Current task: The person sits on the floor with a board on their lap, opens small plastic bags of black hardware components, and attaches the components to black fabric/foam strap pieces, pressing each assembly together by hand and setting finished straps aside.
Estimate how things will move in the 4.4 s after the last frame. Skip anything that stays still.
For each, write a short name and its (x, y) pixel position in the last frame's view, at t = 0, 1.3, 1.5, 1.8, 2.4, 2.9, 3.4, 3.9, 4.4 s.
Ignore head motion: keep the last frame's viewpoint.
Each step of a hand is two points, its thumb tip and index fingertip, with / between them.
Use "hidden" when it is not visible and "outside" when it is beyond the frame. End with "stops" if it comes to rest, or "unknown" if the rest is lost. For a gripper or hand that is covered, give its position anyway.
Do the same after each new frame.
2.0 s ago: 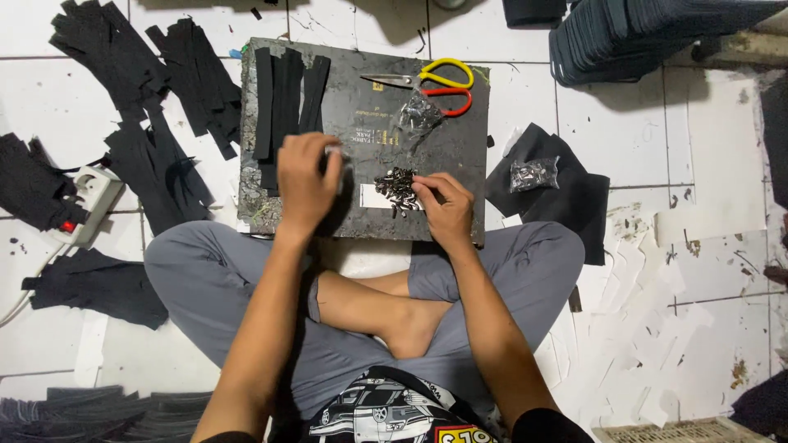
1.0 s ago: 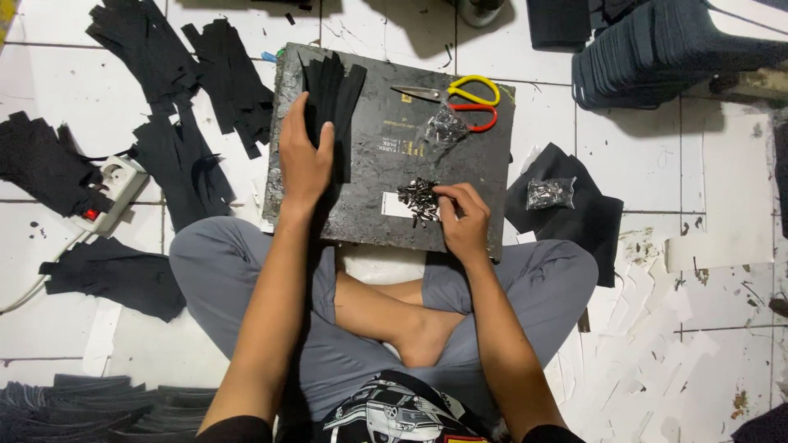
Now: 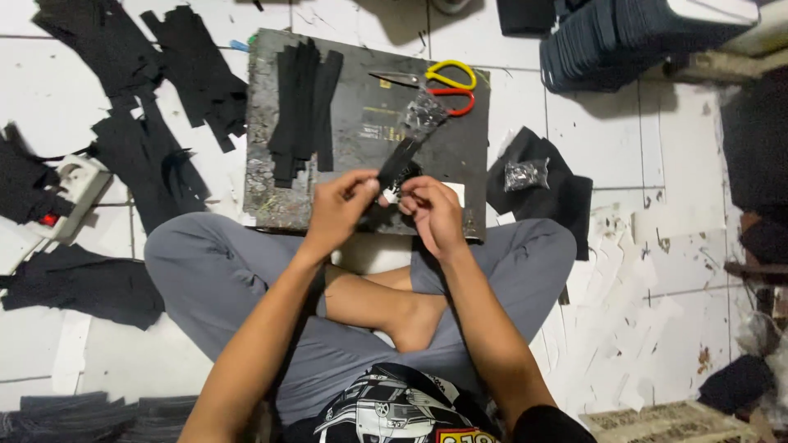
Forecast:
black zipper strip: (394, 166) (383, 210) (385, 215) (382, 214) (387, 217) (370, 207) (372, 191) (405, 207) (403, 209)
left hand: (378, 189)/(380, 176) (380, 192)/(381, 192) (384, 196)/(384, 195) (382, 197)/(382, 197) (385, 201)/(385, 197) (338, 168)/(341, 167) (316, 160)/(318, 159) (363, 185)/(367, 157) (402, 215)/(400, 217)
right hand: (417, 191)/(405, 188) (408, 191)/(405, 184) (393, 191)/(391, 178) (395, 192)/(393, 177) (395, 199)/(394, 196) (390, 229)/(390, 194) (422, 208)/(418, 175) (420, 201)/(441, 165) (409, 200)/(412, 189)

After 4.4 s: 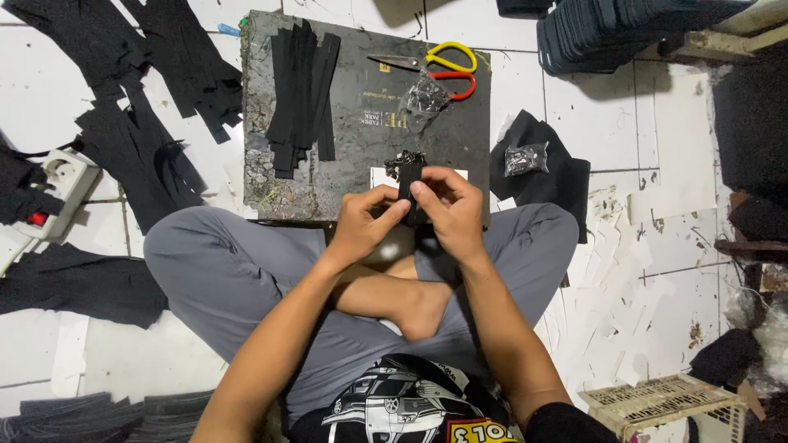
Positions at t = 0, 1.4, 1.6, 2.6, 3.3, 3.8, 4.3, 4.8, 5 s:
black zipper strip: (410, 197) (391, 202) (396, 208) (374, 199) (381, 205) (377, 205) stops
left hand: (409, 204)/(407, 206) (385, 180)/(391, 179) (399, 190)/(398, 186) (374, 174)/(373, 170) (384, 181)/(385, 177) (390, 187)/(390, 184) (387, 188)/(389, 187) stops
right hand: (416, 188)/(418, 176) (406, 188)/(405, 184) (406, 187)/(406, 183) (412, 168)/(411, 162) (405, 185)/(401, 171) (413, 185)/(406, 176) stops

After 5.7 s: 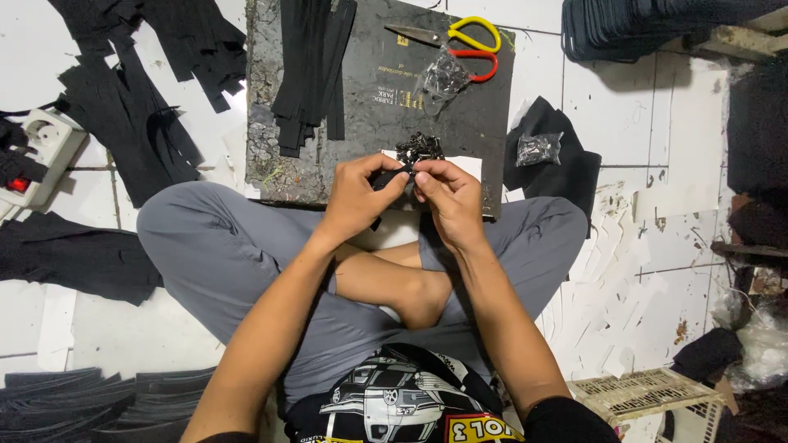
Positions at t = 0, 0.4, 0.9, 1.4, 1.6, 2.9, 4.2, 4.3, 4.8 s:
black zipper strip: (387, 187) (386, 187) (388, 187) (395, 193) (395, 193) (411, 197) stops

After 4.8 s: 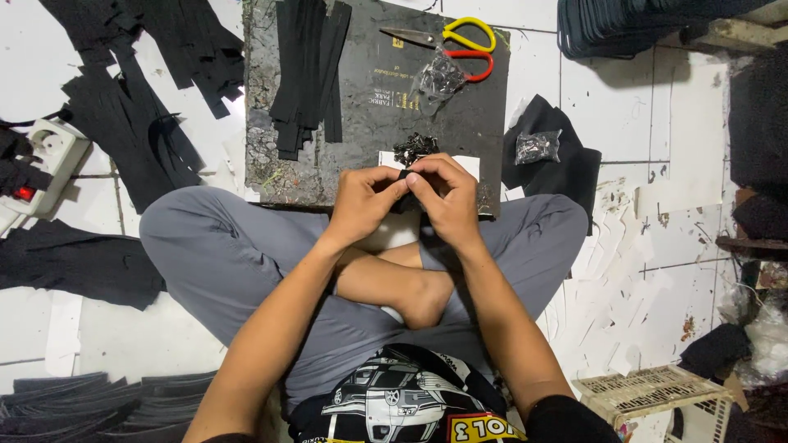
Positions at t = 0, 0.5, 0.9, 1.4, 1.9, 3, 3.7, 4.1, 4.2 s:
left hand: (406, 185)/(409, 183) (409, 182)/(412, 179) (407, 182)/(413, 181) (404, 177)/(411, 177) (404, 178)/(409, 181) (404, 178)/(406, 179) (402, 172)/(405, 169) (405, 168)/(405, 166) (408, 169)/(408, 168)
right hand: (409, 176)/(410, 171) (412, 174)/(413, 168) (413, 175)/(414, 172) (412, 173)/(413, 170) (426, 163)/(419, 169) (413, 163)/(411, 165) (442, 161)/(433, 166) (430, 165)/(420, 182) (428, 166)/(421, 186)

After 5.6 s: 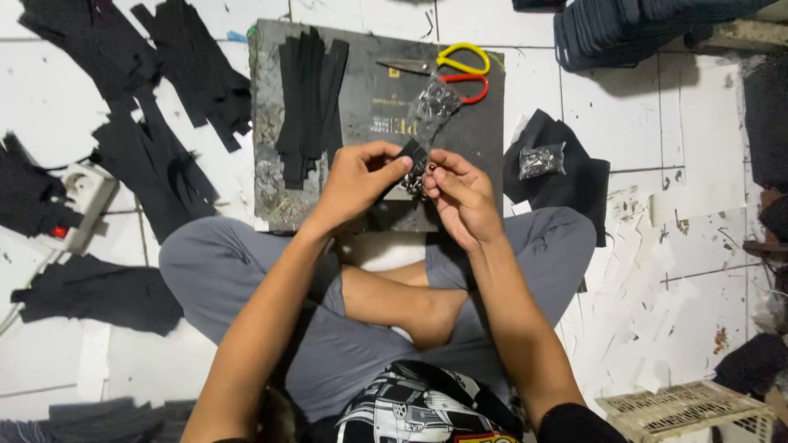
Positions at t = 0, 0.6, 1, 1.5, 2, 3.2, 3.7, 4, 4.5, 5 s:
black zipper strip: (396, 172) (380, 183) (378, 185) (378, 187) (381, 186) (402, 196) (405, 201) (406, 201) (404, 207) (403, 210)
small black zipper slider: (431, 167) (421, 172) stops
left hand: (408, 166)/(407, 164) (406, 178)/(406, 178) (402, 180)/(403, 183) (401, 179)/(401, 184) (403, 179)/(402, 178) (405, 174)/(404, 173) (401, 176)/(402, 177) (405, 179)/(403, 180) (405, 184)/(406, 186) (408, 196)/(412, 188)
right hand: (438, 172)/(434, 156) (431, 178)/(430, 168) (425, 181)/(426, 172) (417, 183)/(420, 174) (423, 176)/(422, 167) (421, 174)/(418, 168) (419, 178)/(427, 162) (419, 177)/(427, 166) (421, 185)/(423, 172) (422, 178)/(427, 165)

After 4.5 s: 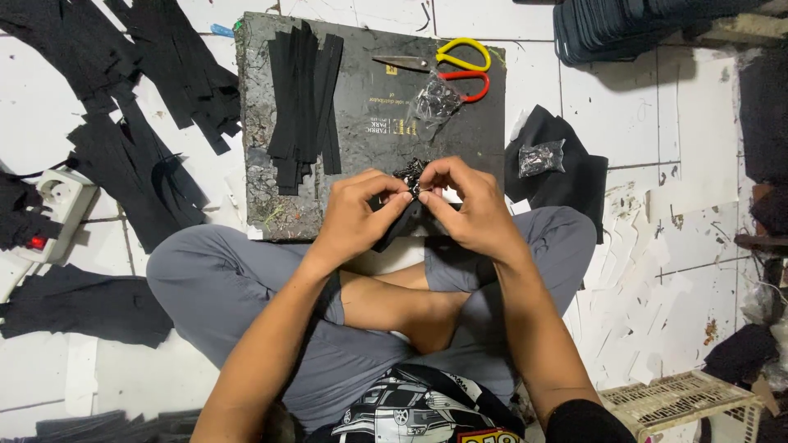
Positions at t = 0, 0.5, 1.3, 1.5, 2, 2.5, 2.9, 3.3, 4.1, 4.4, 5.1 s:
right hand: (422, 197)/(423, 183) (422, 189)/(428, 176) (409, 178)/(408, 175) (410, 178)/(408, 177) (408, 179)/(407, 172) (404, 183)/(405, 173) (412, 180)/(410, 180) (409, 183)/(408, 181) stops

